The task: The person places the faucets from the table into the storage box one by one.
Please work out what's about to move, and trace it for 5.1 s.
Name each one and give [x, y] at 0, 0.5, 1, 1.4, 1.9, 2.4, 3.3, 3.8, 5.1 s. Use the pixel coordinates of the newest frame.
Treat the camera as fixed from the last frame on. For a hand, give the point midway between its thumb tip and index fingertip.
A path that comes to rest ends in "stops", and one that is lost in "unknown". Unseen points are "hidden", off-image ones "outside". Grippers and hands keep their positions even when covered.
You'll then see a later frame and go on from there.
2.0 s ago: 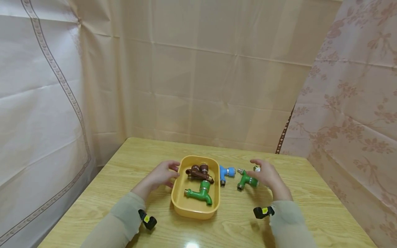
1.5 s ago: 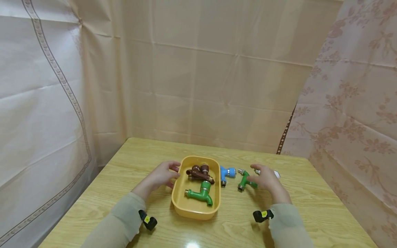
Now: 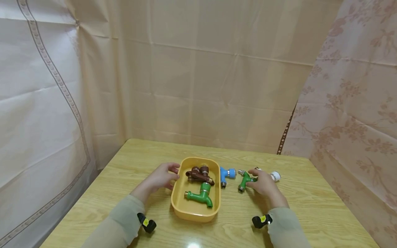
green faucet with metal nozzle: [246, 180] [246, 180] [246, 180] [246, 180] [246, 181] [247, 180] [247, 176] [247, 171] [247, 167]
right hand: [248, 177] [248, 179] [248, 179] [249, 180] [250, 180] [250, 180] [250, 177] [250, 172] [251, 166]

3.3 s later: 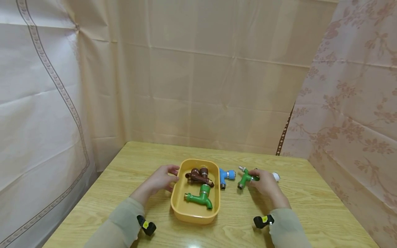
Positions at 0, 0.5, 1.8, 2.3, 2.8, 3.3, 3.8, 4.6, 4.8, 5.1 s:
green faucet with metal nozzle: [246, 177] [246, 172] [246, 168] [241, 168] [231, 169] [222, 172] [213, 176] [204, 182] [201, 183] [197, 187]
right hand: [250, 178] [249, 173] [250, 167] [244, 168] [234, 169] [225, 172] [215, 176] [206, 181] [203, 183] [199, 187]

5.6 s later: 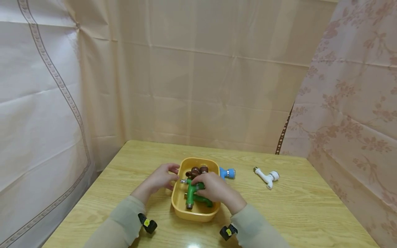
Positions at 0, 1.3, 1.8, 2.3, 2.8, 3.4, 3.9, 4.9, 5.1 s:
right hand: [194, 189] [193, 185] [198, 179] [202, 174] [210, 166] [218, 159] [223, 157] [231, 161] [231, 163]

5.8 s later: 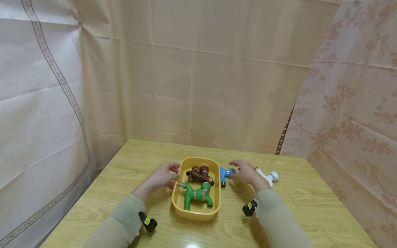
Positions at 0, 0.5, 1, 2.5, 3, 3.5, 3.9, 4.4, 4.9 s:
blue faucet: [226, 174] [226, 174] [225, 173] [224, 173] [225, 172] [226, 168] [228, 163] [228, 160] [228, 159]
right hand: [231, 170] [228, 171] [226, 172] [225, 172] [225, 171] [228, 168] [230, 163] [230, 158] [229, 158]

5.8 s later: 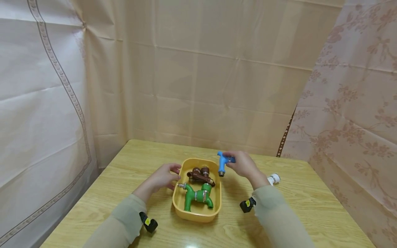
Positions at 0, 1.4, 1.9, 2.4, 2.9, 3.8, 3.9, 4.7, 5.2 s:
blue faucet: [223, 161] [208, 163] [201, 164] [200, 164] [197, 163] [195, 173] stops
right hand: [225, 159] [208, 162] [202, 163] [200, 164] [197, 163] [198, 164] [198, 164] [204, 160] [213, 157]

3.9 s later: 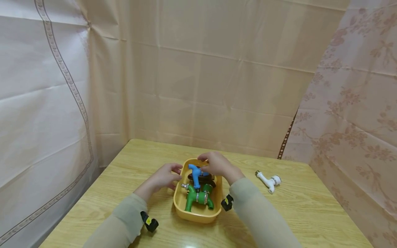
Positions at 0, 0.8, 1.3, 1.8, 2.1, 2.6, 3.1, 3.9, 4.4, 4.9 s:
right hand: [199, 164] [205, 160] [214, 158] [223, 156] [229, 156] [242, 155] [250, 157] [260, 163] [266, 170] [267, 174]

